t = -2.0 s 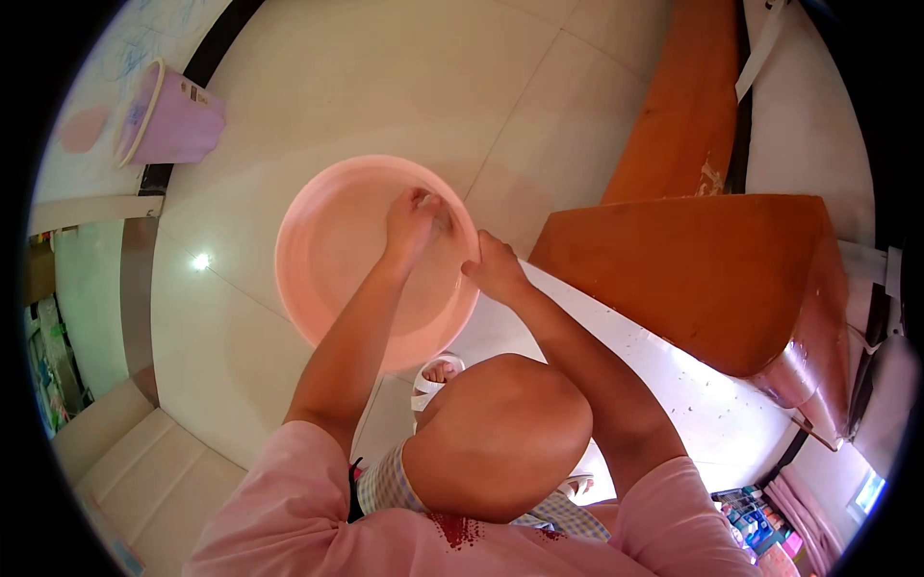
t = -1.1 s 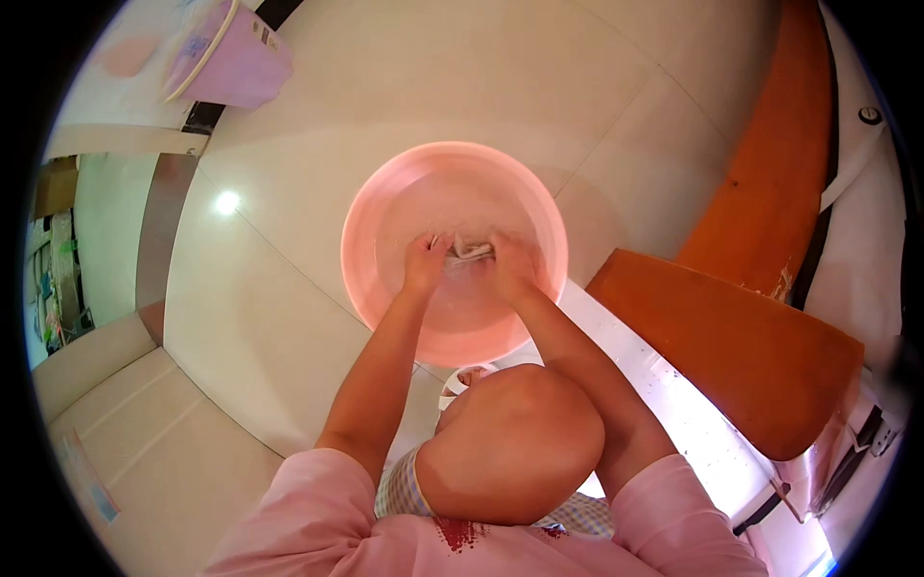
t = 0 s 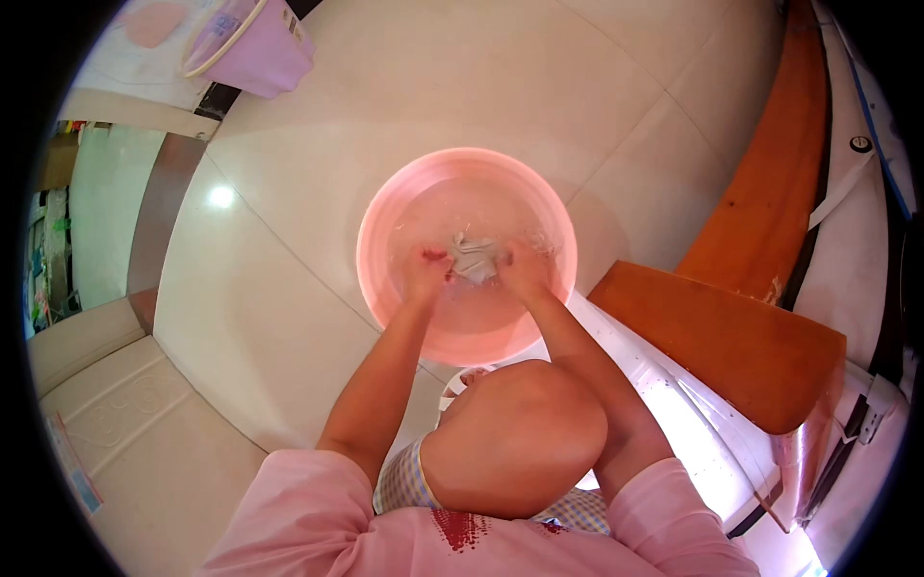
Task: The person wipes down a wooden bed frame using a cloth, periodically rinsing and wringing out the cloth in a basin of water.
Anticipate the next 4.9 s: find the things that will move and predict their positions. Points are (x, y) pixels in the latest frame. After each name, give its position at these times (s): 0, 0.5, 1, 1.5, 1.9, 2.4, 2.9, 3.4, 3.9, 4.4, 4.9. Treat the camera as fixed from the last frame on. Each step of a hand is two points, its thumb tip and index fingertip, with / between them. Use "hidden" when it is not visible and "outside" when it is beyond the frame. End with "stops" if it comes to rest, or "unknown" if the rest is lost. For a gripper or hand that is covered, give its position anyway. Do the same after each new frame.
small grey-white cloth: (474, 260) (476, 272) (462, 272) (476, 266) (476, 270) (470, 288) (471, 287) (472, 283) (464, 284) (472, 293) (474, 254)
left hand: (460, 257)/(451, 246) (464, 248)/(480, 247) (462, 279)/(460, 266) (466, 252)/(481, 245) (457, 281)/(452, 255) (467, 255)/(483, 258) (457, 256)/(468, 253) (463, 286)/(454, 282) (453, 278)/(442, 255) (436, 316)/(438, 300) (456, 266)/(452, 239)
right hand: (500, 261)/(501, 256) (474, 259)/(474, 263) (486, 263)/(490, 254) (455, 281)/(463, 281) (490, 274)/(490, 266) (459, 273)/(463, 274) (487, 273)/(487, 270) (493, 266)/(496, 261) (490, 275)/(495, 273) (495, 282)/(500, 277) (473, 221)/(461, 236)

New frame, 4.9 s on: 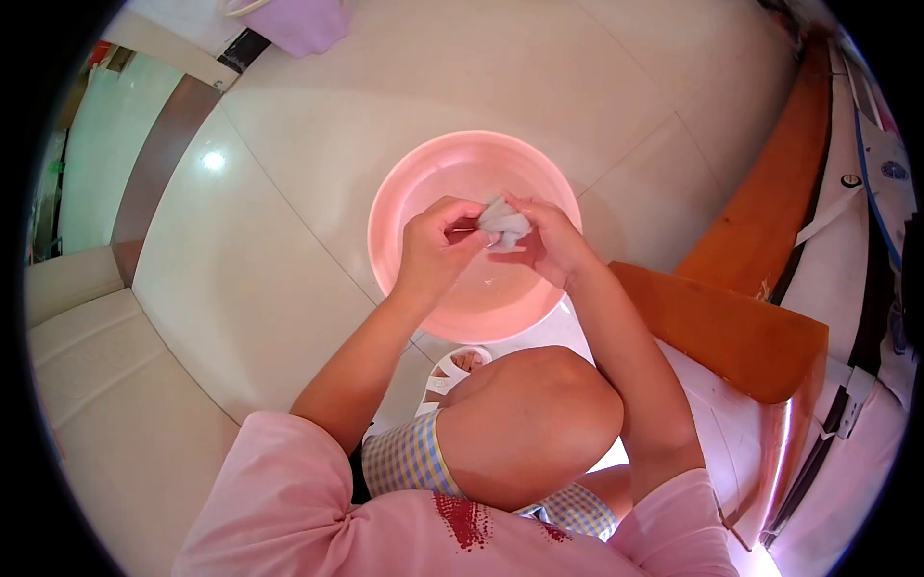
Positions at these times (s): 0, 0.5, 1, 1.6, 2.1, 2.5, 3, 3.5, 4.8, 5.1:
small grey-white cloth: (502, 225) (512, 228) (504, 235) (498, 243) (494, 250) (563, 265) (739, 476) (739, 541) (744, 513) (735, 524)
left hand: (484, 234)/(484, 207) (491, 250)/(494, 240) (514, 258)/(496, 205) (556, 275)/(496, 202) (501, 219)/(475, 157) (548, 266)/(548, 232) (717, 504)/(740, 450) (746, 539)/(751, 525) (751, 516)/(757, 508) (750, 525)/(756, 519)
right hand: (508, 193)/(489, 208) (508, 200)/(485, 187) (482, 219)/(470, 222) (489, 228)/(498, 256) (481, 220)/(476, 239) (579, 221)/(547, 202) (727, 500)/(757, 466) (727, 557)/(748, 533) (728, 523)/(746, 504) (714, 531)/(727, 516)

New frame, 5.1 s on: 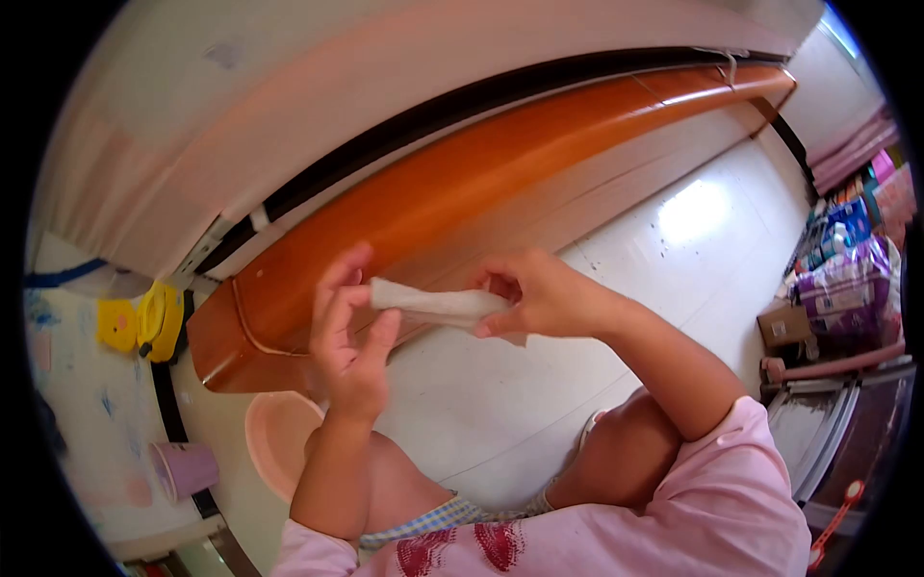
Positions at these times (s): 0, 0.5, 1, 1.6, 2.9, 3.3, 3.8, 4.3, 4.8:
small grey-white cloth: (440, 306) (441, 292) (440, 319) (442, 300) (444, 287) (447, 274) (453, 288) (557, 269) (601, 157)
left hand: (394, 301)/(387, 287) (395, 307)/(397, 294) (387, 306)/(396, 299) (404, 329)/(388, 268) (405, 301)/(396, 241) (441, 260)/(434, 222) (433, 272)/(425, 240) (548, 347)/(559, 308) (487, 273)/(509, 258)
right hand: (486, 328)/(480, 292) (494, 296)/(464, 257) (477, 312)/(455, 297) (482, 285)/(477, 279) (504, 284)/(487, 270) (492, 278)/(481, 255) (487, 305)/(471, 287) (553, 267)/(545, 249) (593, 177)/(605, 149)

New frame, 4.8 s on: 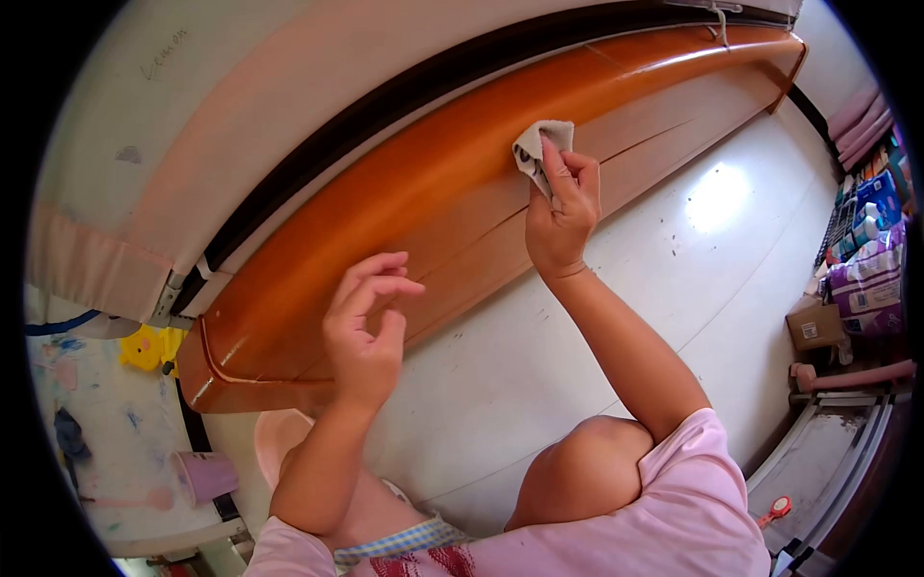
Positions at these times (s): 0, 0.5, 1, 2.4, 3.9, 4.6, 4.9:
small grey-white cloth: (541, 151) (459, 236) (583, 145) (622, 159) (619, 51) (593, 121) (623, 123)
left hand: (394, 310)/(414, 293) (422, 317)/(441, 303) (486, 277)/(507, 266) (607, 206)/(607, 181) (553, 126)/(587, 114) (557, 120)/(589, 116) (589, 184)/(609, 180)
right hand: (538, 178)/(541, 141) (466, 267)/(440, 251) (547, 186)/(562, 152) (602, 186)/(616, 155) (595, 76)/(608, 43) (519, 145)/(583, 113) (580, 121)/(637, 111)

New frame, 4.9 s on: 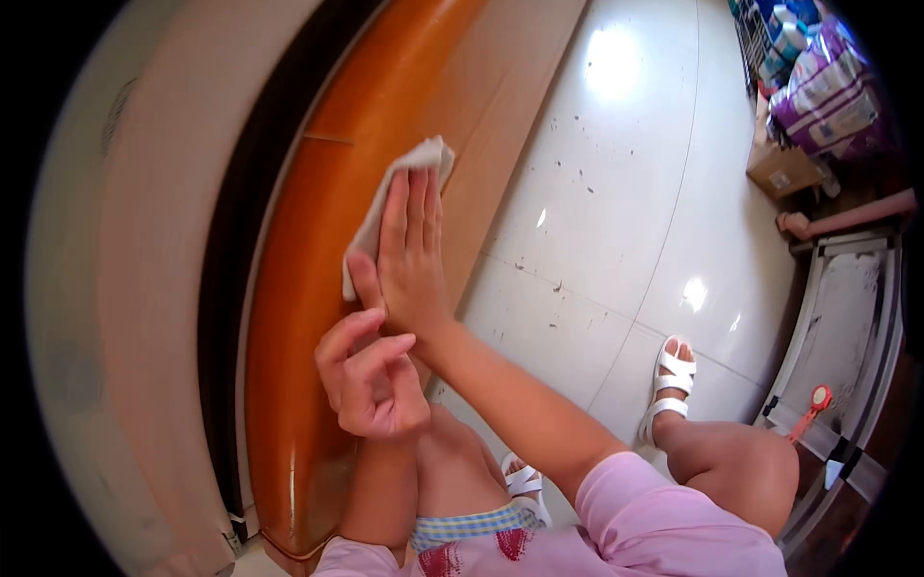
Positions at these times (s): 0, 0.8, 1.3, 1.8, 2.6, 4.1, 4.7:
small grey-white cloth: (397, 205) (443, 235) (455, 245) (451, 252) (435, 331) (492, 204) (504, 172)
left hand: (392, 352)/(405, 340) (452, 356)/(465, 354) (491, 361)/(507, 356) (466, 341)/(449, 302) (503, 349)/(512, 333) (492, 301)/(487, 270) (527, 256)/(511, 218)
right hand: (350, 252)/(403, 173) (404, 258)/(450, 213) (427, 258)/(469, 228) (422, 269)/(460, 227) (434, 341)/(463, 315) (482, 195)/(504, 191) (489, 166)/(513, 159)

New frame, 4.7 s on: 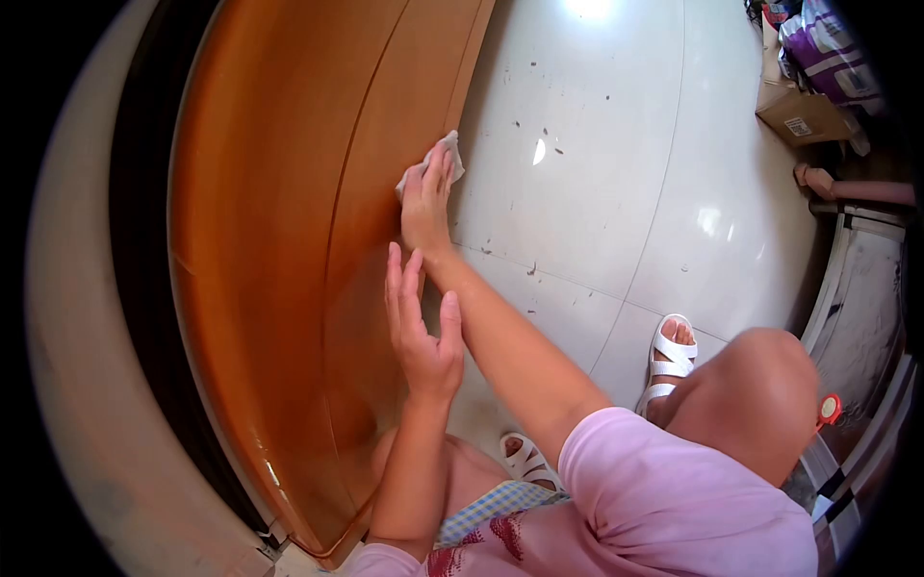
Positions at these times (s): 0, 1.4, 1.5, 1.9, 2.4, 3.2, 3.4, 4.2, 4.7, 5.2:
small grey-white cloth: (432, 166) (409, 183) (397, 176) (355, 130) (351, 93) (252, 174) (235, 67) (177, 198) (195, 60) outside
left hand: (448, 296)/(421, 253) (443, 255)/(422, 206) (436, 261)/(413, 212) (406, 283)/(379, 236) (377, 287)/(343, 240) (315, 286)/(287, 222) (290, 286)/(259, 225) (158, 286)/(145, 232) (165, 139)/(153, 94) (239, 50)/outside
right hand: (408, 167)/(444, 144) (367, 191)/(418, 151) (364, 176)/(414, 145) (308, 161)/(355, 91) (307, 117)/(367, 47) (213, 241)/(224, 141) (213, 124)/(216, 39) (197, 268)/(176, 231) (192, 137)/(175, 95) (223, 66)/outside

